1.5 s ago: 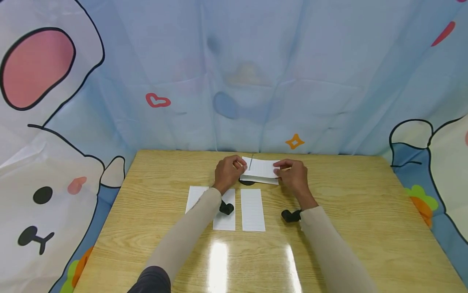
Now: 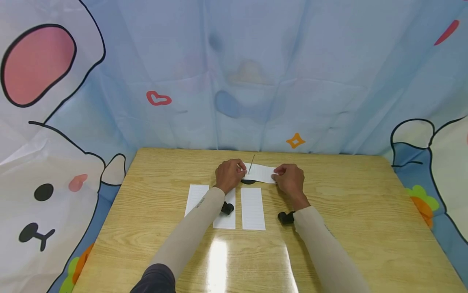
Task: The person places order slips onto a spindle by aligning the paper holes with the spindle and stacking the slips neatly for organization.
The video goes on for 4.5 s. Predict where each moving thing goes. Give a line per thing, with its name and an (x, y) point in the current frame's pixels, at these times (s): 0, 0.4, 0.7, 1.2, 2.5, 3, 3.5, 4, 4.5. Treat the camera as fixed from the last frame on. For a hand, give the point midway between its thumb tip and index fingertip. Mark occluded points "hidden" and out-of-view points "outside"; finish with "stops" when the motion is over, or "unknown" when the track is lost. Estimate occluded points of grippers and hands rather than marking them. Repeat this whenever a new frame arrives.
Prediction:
left hand: (259, 169) (258, 170) (258, 171) (258, 171) (265, 189) (266, 193) stops
right hand: (285, 173) (286, 173) (286, 173) (285, 170) (270, 204) (267, 217) stops

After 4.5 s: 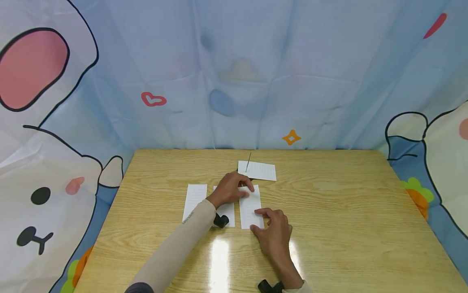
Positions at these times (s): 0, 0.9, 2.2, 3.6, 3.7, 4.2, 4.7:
white lined order slip: (252, 207) (252, 203) (264, 192) (266, 170) (266, 168) (265, 162) (263, 153)
left hand: (264, 192) (262, 188) (261, 184) (262, 167) (261, 166) (261, 160) (259, 152)
right hand: (265, 217) (264, 219) (290, 195) (295, 170) (294, 168) (293, 161) (292, 152)

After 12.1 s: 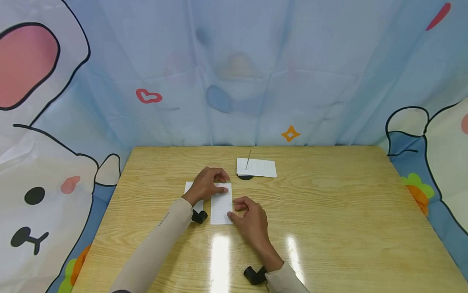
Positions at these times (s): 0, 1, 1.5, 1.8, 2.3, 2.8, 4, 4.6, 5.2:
white lined order slip: (222, 204) (222, 205) (222, 206) (222, 206) (223, 205) (223, 203) (228, 199) (235, 196) (244, 188)
right hand: (244, 205) (241, 212) (241, 213) (241, 213) (241, 213) (241, 213) (244, 213) (257, 203) (272, 190)

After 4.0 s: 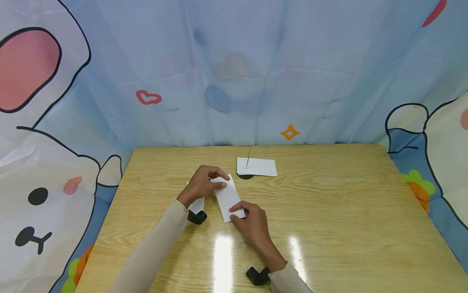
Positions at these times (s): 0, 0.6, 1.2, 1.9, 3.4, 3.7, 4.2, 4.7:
white lined order slip: (228, 199) (235, 195) (244, 187) (248, 181) (257, 162) (259, 158) (262, 152) (262, 147)
left hand: (241, 181) (239, 181) (243, 180) (246, 176) (252, 159) (253, 156) (255, 151) (256, 147)
right hand: (244, 212) (257, 202) (271, 189) (277, 181) (287, 162) (288, 158) (291, 152) (292, 147)

